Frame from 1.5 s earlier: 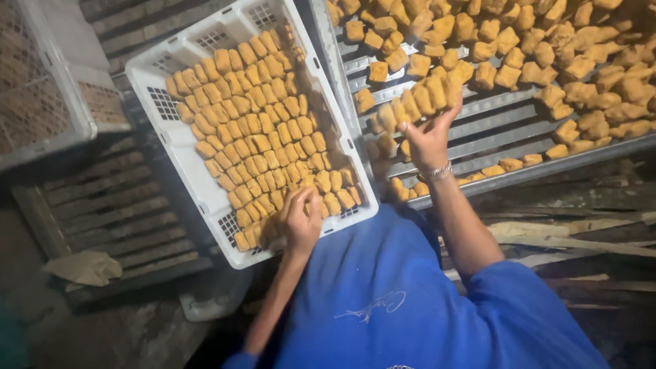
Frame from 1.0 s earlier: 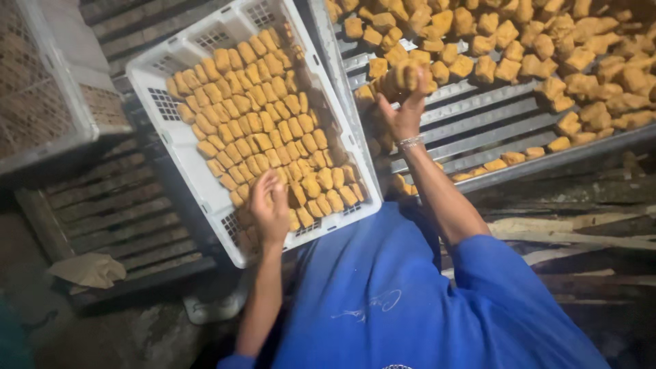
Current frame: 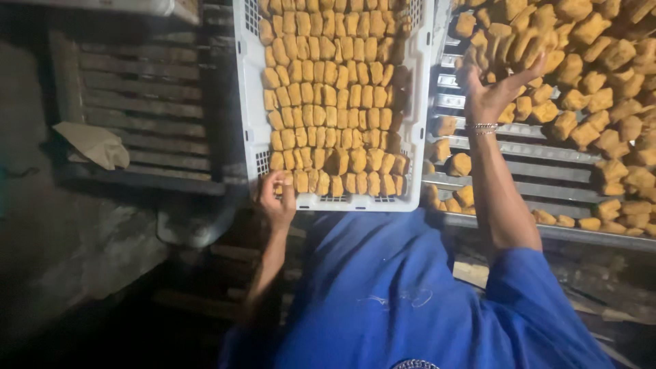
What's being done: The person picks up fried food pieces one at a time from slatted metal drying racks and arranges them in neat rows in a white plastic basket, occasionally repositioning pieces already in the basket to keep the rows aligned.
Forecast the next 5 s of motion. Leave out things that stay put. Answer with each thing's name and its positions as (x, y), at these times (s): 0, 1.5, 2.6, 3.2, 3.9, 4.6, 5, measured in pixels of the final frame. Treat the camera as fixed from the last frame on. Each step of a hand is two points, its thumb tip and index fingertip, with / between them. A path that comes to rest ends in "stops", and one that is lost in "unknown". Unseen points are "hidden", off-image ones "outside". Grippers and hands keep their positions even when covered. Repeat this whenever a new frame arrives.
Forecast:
white plastic basket: (333, 87) (319, 82) (305, 87) (303, 86) (301, 87) (299, 89) (305, 94)
bunch of fried tofu pieces: (509, 48) (320, 160) (295, 165) stops
bunch of fried tofu pieces: hidden hidden (445, 130) (495, 116) (549, 110) (559, 108) (515, 99)
left hand: (282, 179)/(281, 173) (307, 152)/(298, 149) (252, 110)/(239, 93) (249, 117)/(236, 99) (247, 121)/(235, 103) (248, 121)/(237, 104) (252, 122)/(242, 106)
right hand: (469, 68)/(534, 47) (423, 145)/(424, 131) (432, 142)/(453, 134) (469, 125)/(503, 113) (520, 130)/(556, 104) (519, 128)/(560, 106) (516, 104)/(519, 96)

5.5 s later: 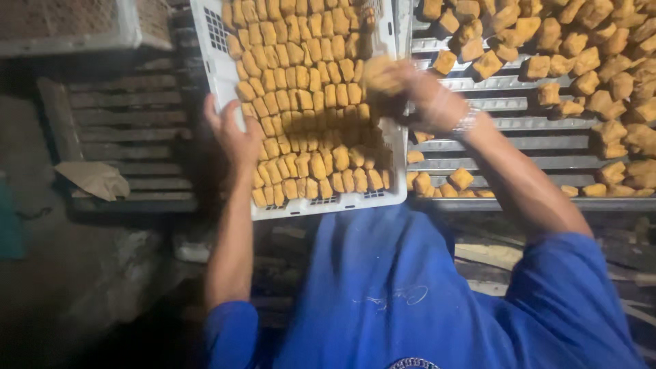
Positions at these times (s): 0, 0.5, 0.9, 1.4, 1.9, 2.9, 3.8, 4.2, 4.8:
bunch of fried tofu pieces: (381, 76) (349, 121) (336, 146) (350, 141) stops
bunch of fried tofu pieces: hidden hidden hidden (554, 116) (528, 101) (482, 71) (464, 53) (463, 67) (445, 45)
left hand: (252, 115)/(243, 102) (320, 133)/(319, 119) (319, 146)/(314, 129) (309, 149)/(300, 132) (304, 155)/(296, 138) (312, 154)/(304, 138) (315, 156)/(308, 138) stops
right hand: (399, 115)/(395, 80) (346, 133)/(328, 120) (329, 145)/(324, 123) (539, 115)/(564, 115) (518, 108)/(538, 101) (460, 88)/(477, 66) (449, 70)/(478, 42) (444, 91)/(469, 61) (436, 70)/(452, 34)

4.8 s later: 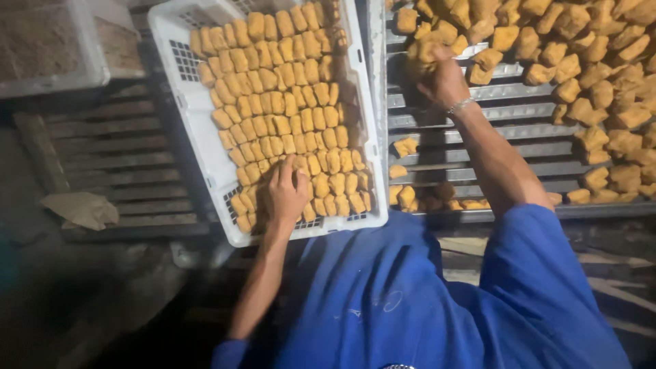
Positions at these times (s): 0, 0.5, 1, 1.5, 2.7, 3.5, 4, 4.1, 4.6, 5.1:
white plastic basket: (272, 113) (272, 113) (272, 113) (272, 113) (247, 110) (249, 105) stops
bunch of fried tofu pieces: (425, 51) (255, 140) (277, 157) hidden hidden hidden hidden hidden hidden hidden
bunch of fried tofu pieces: hidden hidden hidden hidden hidden (596, 168) (523, 183) (518, 178) (564, 138) (550, 128)
left hand: (300, 170)/(292, 154) (216, 150)/(212, 137) (255, 139)/(260, 144) (251, 155)/(248, 152) (173, 140)/(177, 137) (178, 136)/(180, 133) (180, 140)/(182, 133) stops
right hand: (418, 76)/(431, 41) (280, 160)/(256, 128) (277, 159)/(280, 147) (296, 139)/(294, 117) (611, 136)/(643, 137) (581, 167)/(623, 157) (516, 191)/(534, 176) (512, 188)/(530, 174) (551, 144)/(581, 137) (523, 141)/(562, 126)

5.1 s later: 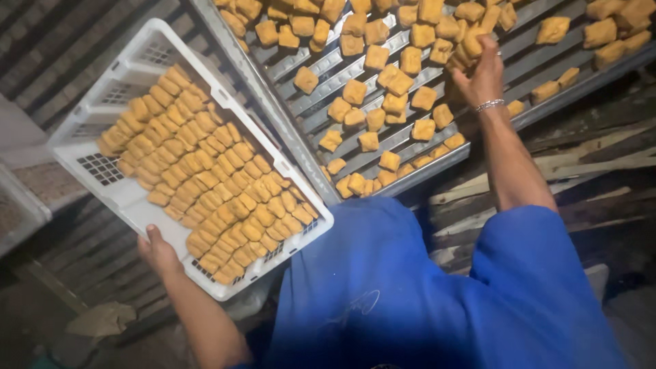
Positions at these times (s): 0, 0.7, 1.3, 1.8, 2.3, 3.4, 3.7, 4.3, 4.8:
white plastic basket: (191, 162) (193, 159) (206, 161) (212, 163) (193, 168) stops
bunch of fried tofu pieces: (469, 46) (436, 49) (415, 56) (415, 55) (245, 162) (251, 171) stops
bunch of fried tofu pieces: hidden hidden hidden hidden hidden (420, 57) (480, 80) (416, 130) (397, 116)
left hand: (151, 225)/(149, 218) (156, 221)/(155, 213) (163, 210)/(163, 206) (166, 206)/(165, 203) (221, 169)/(216, 153) (242, 182)/(224, 173) stops
right hand: (452, 71)/(477, 40) (413, 75)/(448, 38) (411, 81)/(417, 41) (402, 76)/(425, 35) (258, 160)/(234, 160) (419, 53)/(422, 41) (465, 80)/(489, 65) (422, 135)/(428, 116) (399, 137)/(397, 116)

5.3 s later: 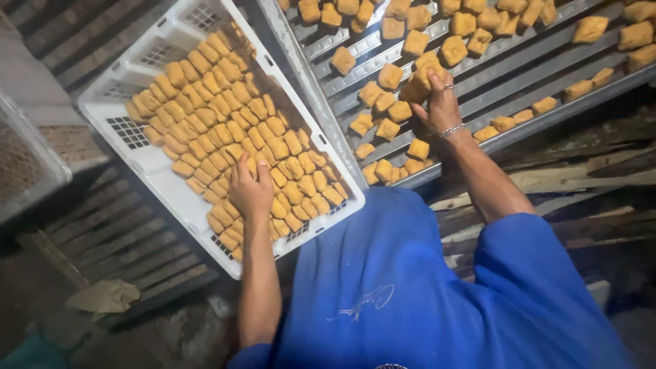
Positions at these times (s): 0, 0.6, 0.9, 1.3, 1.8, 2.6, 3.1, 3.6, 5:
bunch of fried tofu pieces: (422, 80) (397, 59) (399, 19) (218, 109) (229, 159) hidden hidden hidden hidden
bunch of fried tofu pieces: hidden hidden hidden hidden hidden (467, 25) (427, 63) (418, 33) (368, 112)
left hand: (261, 161)/(246, 153) (257, 165)/(251, 151) (250, 158)/(245, 146) (186, 169)/(181, 157) (200, 149)/(214, 162) (225, 159)/(199, 146) (167, 182)/(144, 177) (163, 189)/(149, 185) (172, 178)/(155, 177)
right hand: (412, 104)/(428, 69) (391, 85)/(391, 50) (382, 60)/(395, 7) (259, 131)/(226, 119) (247, 184)/(226, 181) (443, 31)/(450, 22) (421, 78)/(432, 59) (409, 60)/(416, 33) (371, 129)/(361, 107)

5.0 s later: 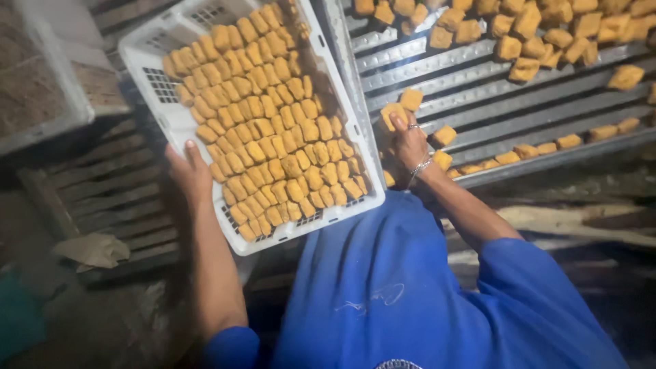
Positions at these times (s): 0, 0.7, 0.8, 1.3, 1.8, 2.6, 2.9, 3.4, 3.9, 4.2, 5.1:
bunch of fried tofu pieces: (395, 117) (294, 61) (279, 91) (296, 110) (303, 109) stops
bunch of fried tofu pieces: hidden hidden hidden hidden (415, 134) (400, 95) (491, 73) (535, 64) (523, 53) (558, 45) (517, 28)
left hand: (190, 143)/(172, 139) (215, 120)/(195, 111) (251, 105)/(239, 95) (276, 104)/(274, 100) (277, 119)/(265, 106) (270, 123)/(259, 110) (268, 125)/(257, 112) (268, 128)/(258, 115) (269, 130)/(258, 117) (269, 130)/(258, 116) (275, 127)/(260, 112)
right hand: (392, 135)/(388, 111) (329, 90)/(311, 65) (314, 100)/(299, 89) (301, 111)/(284, 99) (421, 128)/(428, 116) (398, 104)/(407, 88) (466, 76)/(497, 65) (509, 64)/(558, 48) (496, 61)/(553, 42) (527, 51)/(600, 34) (504, 59)/(520, 26)

